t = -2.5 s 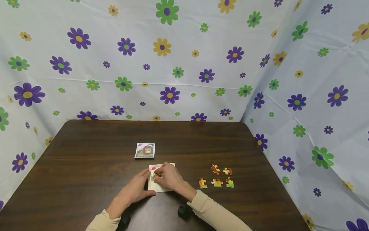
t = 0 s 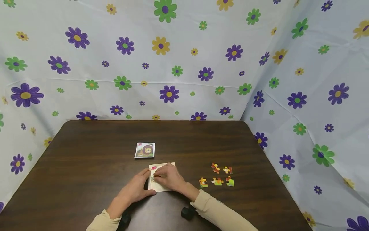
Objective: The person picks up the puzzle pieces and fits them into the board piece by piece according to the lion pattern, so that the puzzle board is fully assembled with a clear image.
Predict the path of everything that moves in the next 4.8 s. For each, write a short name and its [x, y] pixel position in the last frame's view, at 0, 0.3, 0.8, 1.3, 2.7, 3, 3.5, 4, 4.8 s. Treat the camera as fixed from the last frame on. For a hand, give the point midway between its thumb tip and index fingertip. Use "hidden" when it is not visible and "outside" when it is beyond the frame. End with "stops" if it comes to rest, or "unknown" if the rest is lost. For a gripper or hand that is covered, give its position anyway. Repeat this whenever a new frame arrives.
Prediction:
red and yellow lion mane puzzle piece: [216, 168] [216, 168] [216, 168] [216, 168] [216, 168] [215, 168] [215, 168] [215, 167] [205, 163]
right hand: [152, 179] [151, 181] [150, 182] [150, 181] [179, 157] [207, 164] [217, 171] [216, 170] [206, 163]

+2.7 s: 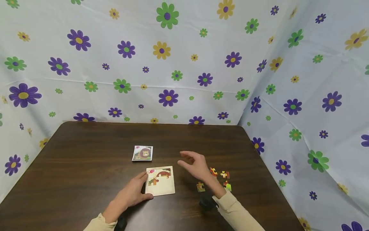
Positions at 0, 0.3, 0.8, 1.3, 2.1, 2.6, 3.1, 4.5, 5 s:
red and yellow lion mane puzzle piece: [213, 172] [213, 172] [212, 171] [213, 170] [203, 166] [178, 167] [162, 176] [161, 177] [159, 179]
right hand: [178, 161] [205, 167] [214, 174] [214, 174] [204, 166] [176, 167] [161, 178] [158, 179] [156, 182]

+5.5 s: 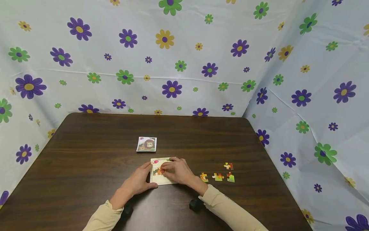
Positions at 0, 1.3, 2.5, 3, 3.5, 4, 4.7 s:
yellow and brown lion face puzzle piece: [228, 166] [228, 166] [228, 166] [228, 166] [227, 165] [221, 159] [203, 156]
right hand: [161, 173] [161, 174] [189, 157] [232, 167] [228, 168] [224, 160] [204, 157]

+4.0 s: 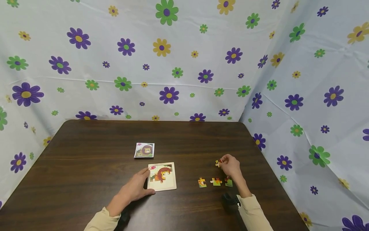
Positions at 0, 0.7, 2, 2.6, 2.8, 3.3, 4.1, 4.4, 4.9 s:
yellow and brown lion face puzzle piece: [219, 163] [200, 160] [169, 172] [168, 173] stops
right hand: [222, 164] [202, 162] [170, 175] [169, 174] [168, 174] [166, 176] stops

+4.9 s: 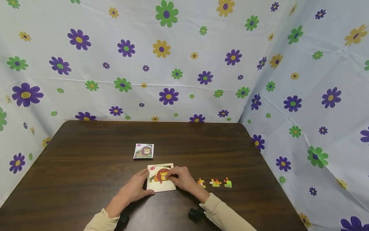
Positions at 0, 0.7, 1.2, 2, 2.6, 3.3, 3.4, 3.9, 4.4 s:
yellow and orange corner puzzle piece: [201, 184] [201, 184] [199, 181] [177, 162] [158, 181] [156, 182] stops
right hand: [165, 179] [200, 180] [200, 185] [177, 165] [157, 184] [155, 187] [154, 186] stops

